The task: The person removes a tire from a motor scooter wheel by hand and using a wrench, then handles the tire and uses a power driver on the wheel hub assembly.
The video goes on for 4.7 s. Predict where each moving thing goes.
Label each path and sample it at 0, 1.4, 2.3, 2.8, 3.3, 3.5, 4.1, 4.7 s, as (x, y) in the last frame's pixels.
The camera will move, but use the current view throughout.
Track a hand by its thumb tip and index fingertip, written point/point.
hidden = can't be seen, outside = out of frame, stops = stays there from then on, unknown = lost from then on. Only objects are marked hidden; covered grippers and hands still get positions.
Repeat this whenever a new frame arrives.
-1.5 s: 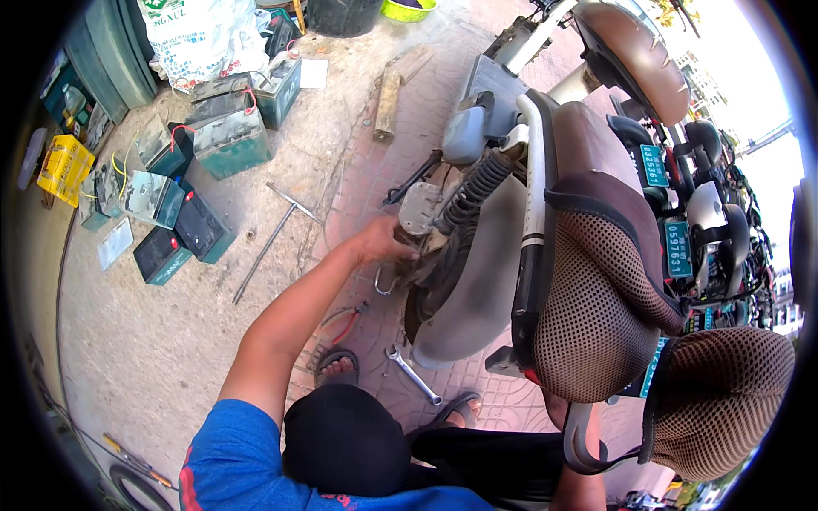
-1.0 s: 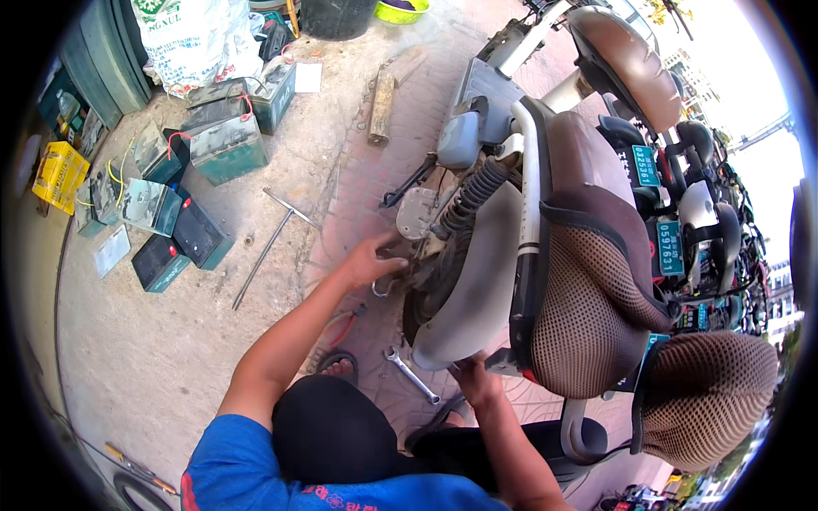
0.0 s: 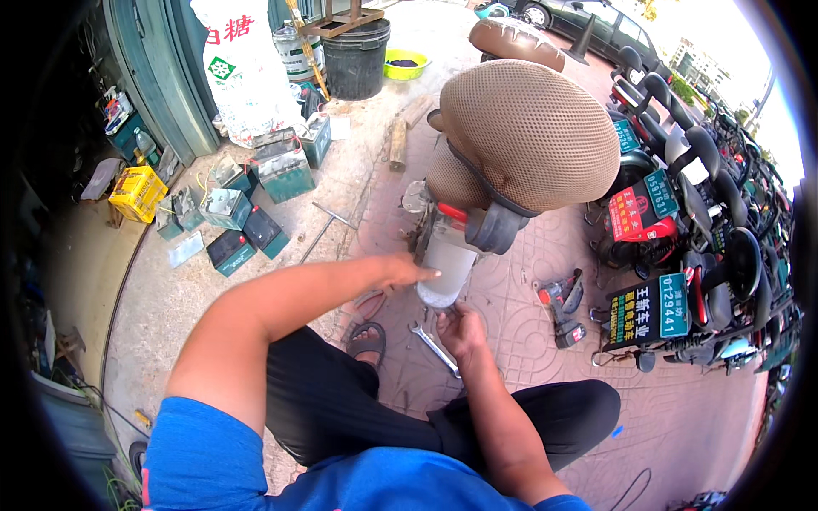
electric scooter with brown seats and mesh backrest: (473, 166) (473, 166) (473, 166) (473, 166) (518, 178) (530, 179) (474, 171) (474, 171)
left hand: (438, 282)/(416, 279) (393, 251)/(399, 260) (403, 229)/(402, 229) (333, 47)/(367, 16) (596, 130)/(592, 98) (594, 125)/(587, 97) (359, 179)/(367, 189) (418, 257)/(429, 263)
right hand: (457, 300)/(444, 296) (487, 315)/(488, 312) (458, 302)/(454, 299) (456, 293)/(450, 290) (430, 291)/(416, 274) (431, 283)/(420, 269) (443, 290)/(434, 284) (443, 289)/(430, 283)

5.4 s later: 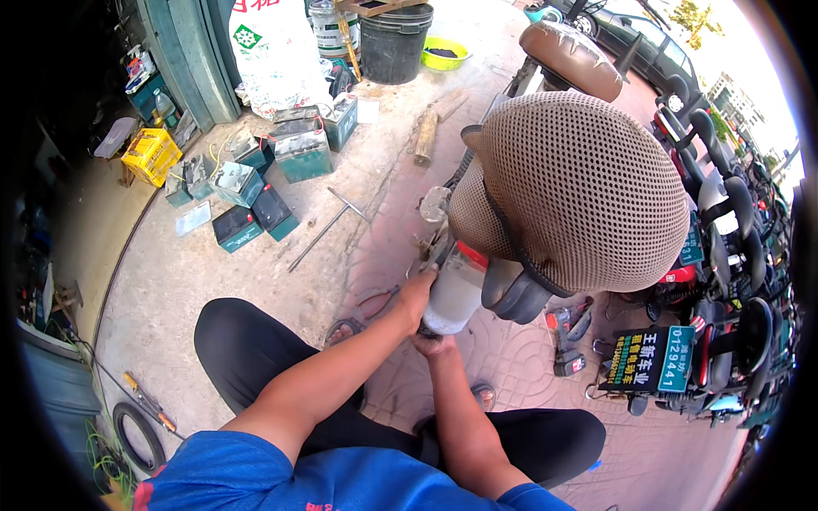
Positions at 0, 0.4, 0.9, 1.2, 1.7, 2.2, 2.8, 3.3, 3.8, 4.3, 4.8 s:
scooter wheel with black tire and hub motor: (432, 330) (429, 325) (420, 321) (421, 325) (411, 314) (416, 320) (426, 327) (434, 333) (424, 326) (435, 332) (442, 338)
electric scooter with brown seats and mesh backrest: (498, 198) (498, 198) (498, 198) (498, 198) (498, 198) (492, 119) (514, 159) (510, 255) (531, 209) (525, 211) (521, 224)
left hand: (433, 270)/(444, 279) (430, 262)/(436, 278) (421, 282)/(424, 290) (424, 284)/(421, 297) (672, 261)/(663, 114) (696, 259)/(677, 213) (650, 249)/(641, 220) (691, 233)/(664, 189) (696, 226)/(686, 182) (705, 243)/(703, 182) (686, 233)/(651, 179)
right hand: (443, 299)/(427, 294) (439, 302)/(425, 298) (425, 291)/(413, 283) (421, 290)/(408, 286) (430, 297)/(415, 291) (431, 304)/(419, 299) (435, 304)/(425, 299) (445, 320)/(436, 314) (442, 322)/(431, 312) (451, 337)/(439, 330) (428, 346)/(465, 336)

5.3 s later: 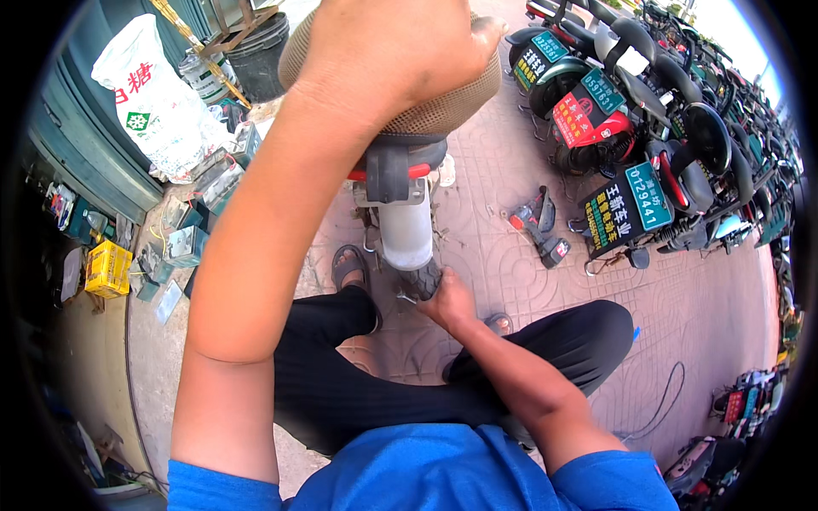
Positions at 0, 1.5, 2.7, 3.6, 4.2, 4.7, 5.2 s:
scooter wheel with black tire and hub motor: (417, 278) (433, 268) (439, 252) (474, 280) (489, 258) stops
electric scooter with brown seats and mesh backrest: (403, 128) (404, 127) (395, 128) (395, 128) (395, 128) (394, 117) (379, 118)
left hand: (494, 21)/(439, 9) (484, 19)/(457, 0) (405, 273)/(390, 236) (453, 310)/(448, 275) (429, 259)/(398, 246) (383, 216)/(377, 209) (377, 219)/(381, 223)
right hand: (418, 301)/(441, 273) (457, 287)/(454, 250) (468, 265)/(459, 240) (510, 271)/(494, 256) (545, 235)/(529, 219) (536, 232)/(526, 221) (538, 232)/(528, 217)

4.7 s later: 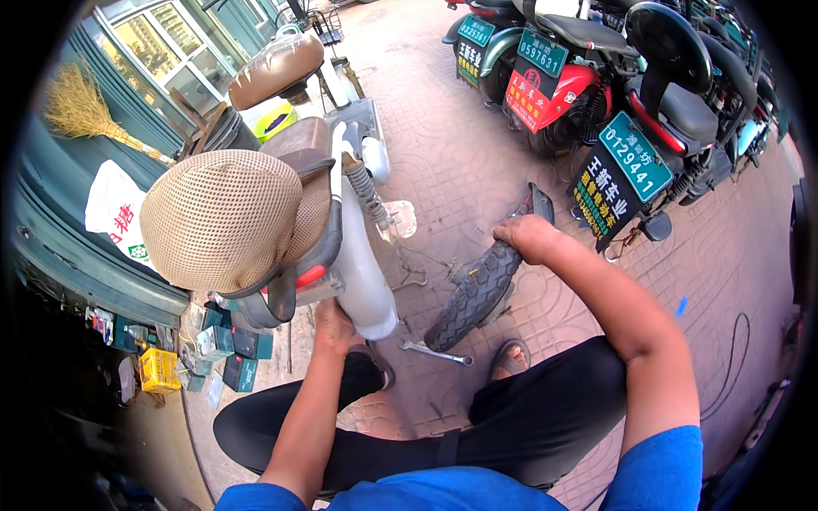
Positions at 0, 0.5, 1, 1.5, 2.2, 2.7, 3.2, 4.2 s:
scooter wheel with black tire and hub motor: (477, 295) (479, 293) (484, 291) (483, 290) (482, 293) (489, 279) (480, 262) (446, 263)
left hand: (341, 291)/(344, 280) (341, 292)/(355, 290) (308, 290)/(323, 284) (320, 291)/(338, 283) (347, 311)/(351, 314) (476, 329)/(452, 290) (471, 298)/(437, 267) (426, 279)/(401, 248)
right hand: (519, 248)/(503, 239) (522, 246)/(505, 234) (527, 243)/(506, 231) (527, 245)/(506, 230) (527, 243)/(509, 229) (525, 241)/(509, 228) (519, 236)/(519, 229) (423, 231)/(442, 194)

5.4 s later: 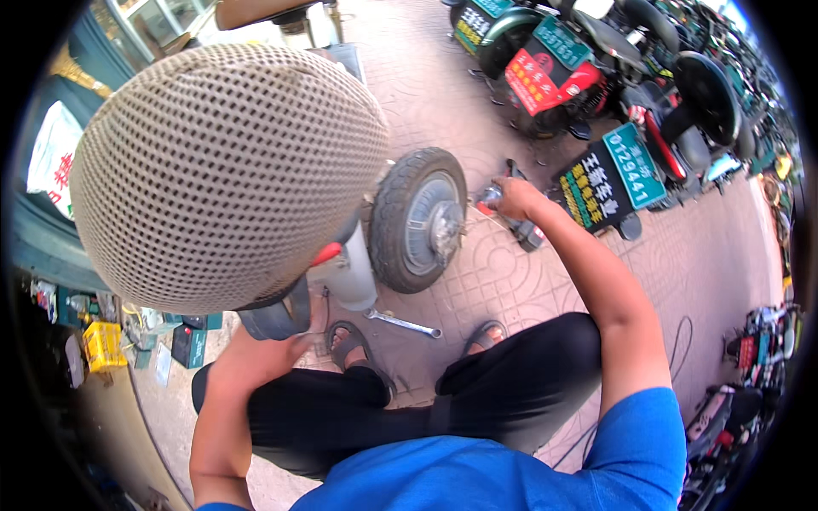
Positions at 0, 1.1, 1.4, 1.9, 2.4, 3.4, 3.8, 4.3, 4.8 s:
red and black cordless power driver: (509, 215) (504, 226) (521, 230) (434, 132) (400, 143) (396, 141) (396, 138) (397, 136) (402, 133)
left hand: (305, 346)/(310, 312) (408, 220)/(389, 187) stops
right hand: (488, 209)/(496, 185) (501, 225)/(509, 208) (512, 215)/(517, 213) (444, 140)/(446, 128) (405, 152)/(406, 141) (403, 155)/(401, 142) stops

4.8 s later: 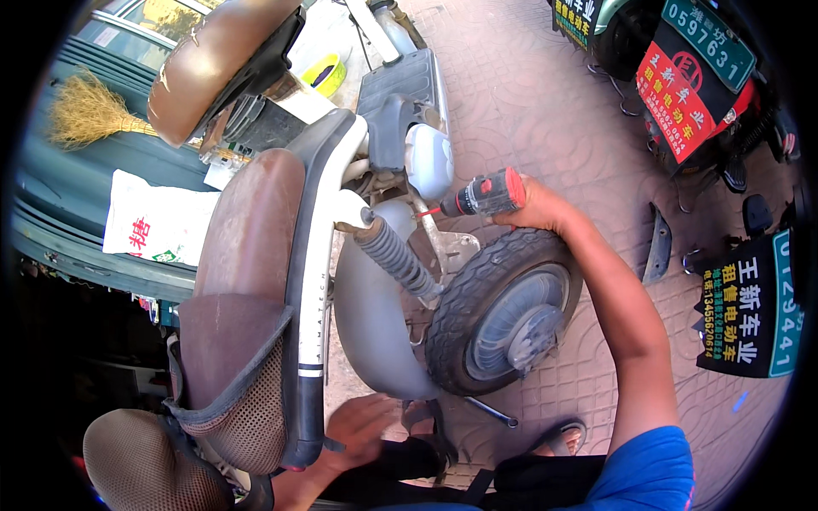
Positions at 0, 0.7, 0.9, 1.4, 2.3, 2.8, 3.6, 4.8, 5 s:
scooter wheel with black tire and hub motor: (505, 313) (505, 313) (505, 313) (505, 313) (505, 313) (505, 313) (510, 308) (627, 278) (605, 298)
red and black cordless power driver: (489, 195) (491, 193) (489, 192) (502, 190) (650, 410) (627, 405) (622, 414) (622, 414) hidden
left hand: (388, 421)/(392, 401) (194, 250)/(228, 205) (189, 249)/(236, 203) (159, 269)/(205, 219) (241, 339)/(276, 317) (286, 365)/(320, 353) (431, 371)/(441, 345) (569, 385)/(582, 357) (570, 414)/(579, 391)
right hand: (492, 221)/(487, 198) (498, 214)/(495, 198) (498, 214)/(495, 200) (510, 213)/(515, 197) (642, 420)/(659, 408) (622, 421)/(643, 406) outside (624, 255)/(625, 262) (576, 249)/(590, 257)

